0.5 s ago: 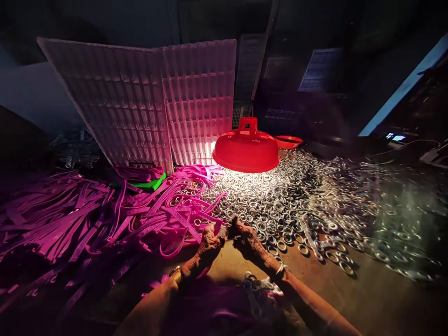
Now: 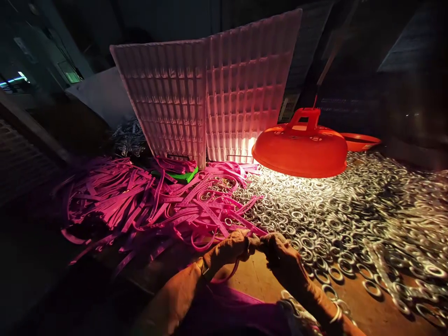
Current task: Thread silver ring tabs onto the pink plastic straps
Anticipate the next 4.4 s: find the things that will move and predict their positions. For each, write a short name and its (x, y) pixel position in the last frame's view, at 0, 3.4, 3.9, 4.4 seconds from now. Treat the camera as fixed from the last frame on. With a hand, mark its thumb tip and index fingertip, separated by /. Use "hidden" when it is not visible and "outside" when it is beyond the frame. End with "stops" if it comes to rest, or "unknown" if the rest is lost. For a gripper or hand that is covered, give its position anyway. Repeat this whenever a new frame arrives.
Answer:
pink plastic strap: hidden hidden (236, 283) (205, 292)
silver ring tab: hidden (265, 245) (271, 253) hidden
right hand: (272, 252)/(262, 245) (266, 241)/(264, 252) (268, 268)/(265, 259) unknown

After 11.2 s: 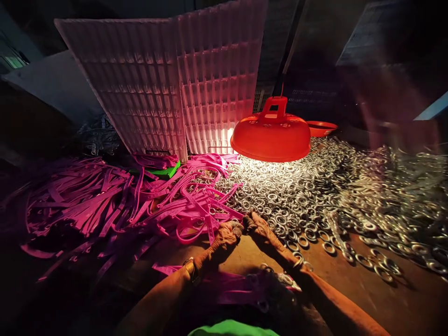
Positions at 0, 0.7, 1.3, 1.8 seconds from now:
pink plastic strap: hidden (195, 262) (192, 272) (188, 274)
silver ring tab: (246, 222) (256, 287) (247, 280) (248, 280)
right hand: (245, 216)/(244, 222) (257, 308)/(252, 289) (251, 307)/(241, 282) (242, 310)/(242, 276)

